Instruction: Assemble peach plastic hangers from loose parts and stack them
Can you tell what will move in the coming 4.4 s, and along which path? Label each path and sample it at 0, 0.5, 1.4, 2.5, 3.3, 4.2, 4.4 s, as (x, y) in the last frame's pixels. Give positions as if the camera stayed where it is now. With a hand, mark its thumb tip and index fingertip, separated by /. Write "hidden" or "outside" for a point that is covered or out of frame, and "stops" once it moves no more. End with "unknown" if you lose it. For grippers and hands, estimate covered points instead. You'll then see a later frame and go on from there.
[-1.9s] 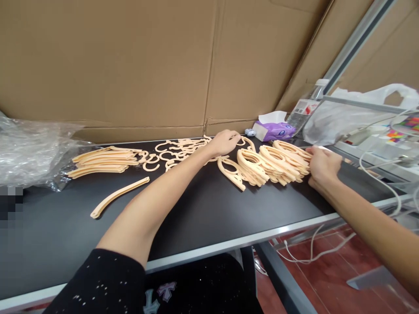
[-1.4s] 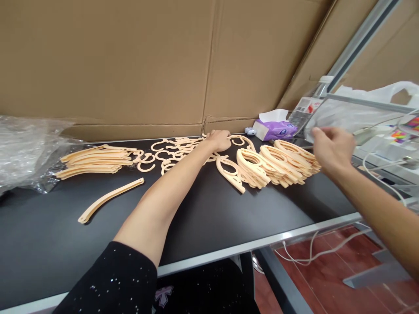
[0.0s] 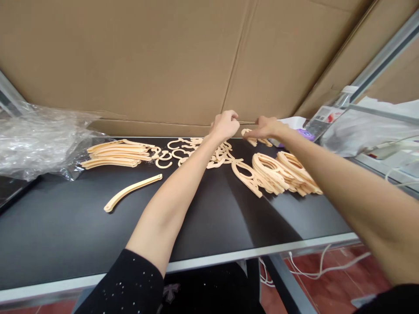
peach curved hanger arm: (132, 188) (132, 188) (132, 188) (132, 188) (137, 196) (139, 190) (140, 191)
folded peach hanger: (257, 137) (268, 168) stops
left hand: (232, 122)/(237, 119) (231, 149)/(241, 150) (230, 160)/(238, 154) (144, 175)/(149, 169) (159, 195)/(161, 197) (164, 192)/(167, 191) (161, 191)/(165, 193)
right hand: (243, 138)/(256, 125) (265, 169)/(270, 149) (252, 153)/(254, 144) (203, 146)/(206, 152) (179, 169)/(181, 176) (168, 177)/(175, 172) (171, 181)/(176, 175)

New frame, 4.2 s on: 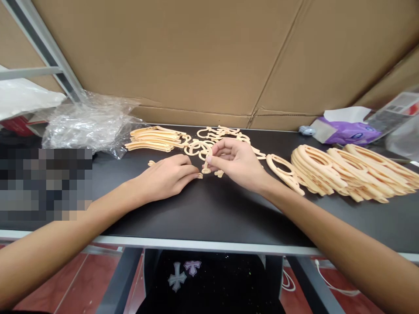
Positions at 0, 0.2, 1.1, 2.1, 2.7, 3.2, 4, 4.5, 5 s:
peach curved hanger arm: (175, 172) (176, 172) (166, 168) (157, 182) (181, 160) (182, 170) stops
peach hanger hook: (209, 160) (209, 160) (209, 159) (210, 159) (214, 151) (213, 156) stops
left hand: (198, 176)/(198, 176) (195, 175)/(197, 178) (172, 164)/(172, 160) (175, 174)/(157, 176) (197, 163)/(184, 153) (191, 181)/(188, 177) (191, 180)/(194, 177) stops
right hand: (205, 161)/(212, 157) (208, 166)/(213, 160) (209, 164)/(213, 158) (209, 164)/(213, 160) (211, 154)/(218, 151) (214, 170)/(218, 162) (216, 173)/(216, 163) (215, 174)/(213, 164) (207, 176)/(214, 163)

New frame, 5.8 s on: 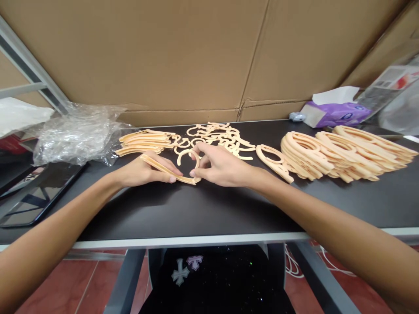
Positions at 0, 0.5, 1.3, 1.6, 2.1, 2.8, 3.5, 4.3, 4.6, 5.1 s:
peach curved hanger arm: (168, 172) (168, 171) (173, 144) (170, 149) (167, 172) (154, 163) (152, 158) (160, 165) (157, 162) (153, 160)
peach hanger hook: (193, 155) (192, 155) (218, 116) (209, 126) (198, 139) (177, 135) (172, 133) (180, 136) (177, 135) (174, 133)
peach curved hanger arm: hidden hidden hidden hidden hidden hidden (184, 130) (192, 139) (191, 150) (190, 164)
left hand: (176, 181)/(181, 179) (177, 180)/(180, 179) (162, 151)/(171, 151) (157, 138)/(158, 143) (188, 168)/(183, 165) (175, 160)/(172, 164) (171, 155)/(169, 159) (183, 165)/(181, 165) (178, 160)/(175, 163) (174, 158)/(173, 160)
right hand: (193, 174)/(198, 163) (196, 171)/(196, 163) (205, 135)/(218, 128) (199, 145)/(211, 137) (189, 161)/(201, 151) (187, 155)/(183, 156) (188, 126)/(186, 130) (205, 135)/(202, 142) (203, 142)/(201, 148) (197, 161)/(185, 158)

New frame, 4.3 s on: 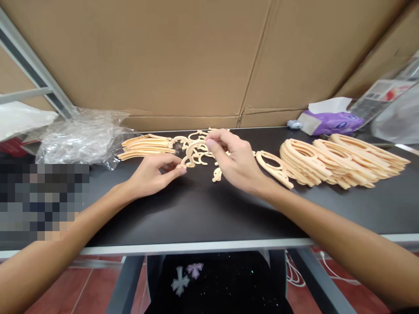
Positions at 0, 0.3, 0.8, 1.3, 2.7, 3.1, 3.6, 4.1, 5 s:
peach curved hanger arm: (164, 170) (161, 166) (157, 165) hidden (151, 159) (156, 163) (158, 167) (155, 169) (149, 172)
peach hanger hook: (183, 141) (181, 140) (178, 138) (161, 131) (169, 133) (173, 136) (176, 140) (172, 176) (171, 175)
peach curved hanger arm: (196, 145) (195, 155) (193, 169) hidden (195, 148) (198, 152) (203, 152) (208, 153) (208, 162)
left hand: (186, 170)/(184, 170) (181, 165)/(178, 168) (177, 163)/(176, 165) (163, 151)/(163, 152) (173, 156)/(172, 155) (180, 164)/(177, 166) (182, 168)/(178, 172) (185, 178)/(183, 174) (179, 171)/(178, 175)
right hand: (209, 141)/(206, 148) (206, 148)/(204, 153) (200, 166)/(188, 163) (196, 173)/(190, 171) (213, 134)/(209, 139) (212, 131)/(210, 134) (195, 152)/(199, 153) (200, 165)/(198, 160) (200, 165)/(191, 169)

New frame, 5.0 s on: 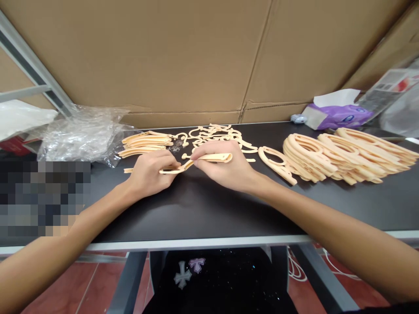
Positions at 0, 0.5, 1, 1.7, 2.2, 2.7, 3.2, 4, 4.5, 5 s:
peach hanger hook: (171, 172) (175, 176) (176, 179) (175, 172) (174, 169) (174, 167) (172, 165) (176, 166) (177, 160) (173, 166)
peach curved hanger arm: (208, 158) (206, 159) (205, 161) (205, 162) (205, 159) (201, 162) (205, 159) (207, 158) (204, 162) (201, 166)

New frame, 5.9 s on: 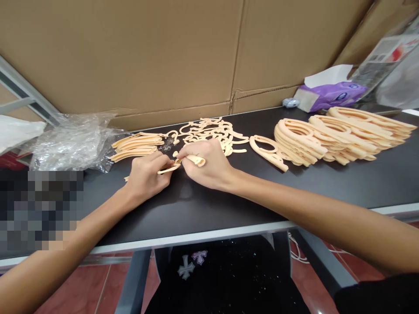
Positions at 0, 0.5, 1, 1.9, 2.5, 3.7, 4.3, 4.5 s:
peach hanger hook: (168, 169) (170, 167) (171, 166) (170, 162) (160, 160) (148, 114) (146, 133) (155, 136)
peach curved hanger arm: (193, 159) (195, 153) (195, 151) (193, 148) (204, 135) (192, 139) (186, 173) (185, 171)
left hand: (171, 165)/(171, 169) (173, 163)/(171, 169) (172, 162)/(169, 171) (172, 160)/(164, 171) (174, 154)/(171, 156) (159, 147)/(164, 154) (147, 170)/(151, 183) (152, 169)/(155, 178)
right hand: (189, 160)/(177, 165) (191, 156)/(176, 162) (192, 155)/(176, 161) (190, 153)/(178, 159) (192, 142)/(189, 141) (221, 94)/(218, 103) (226, 159)/(213, 156) (219, 163)/(216, 162)

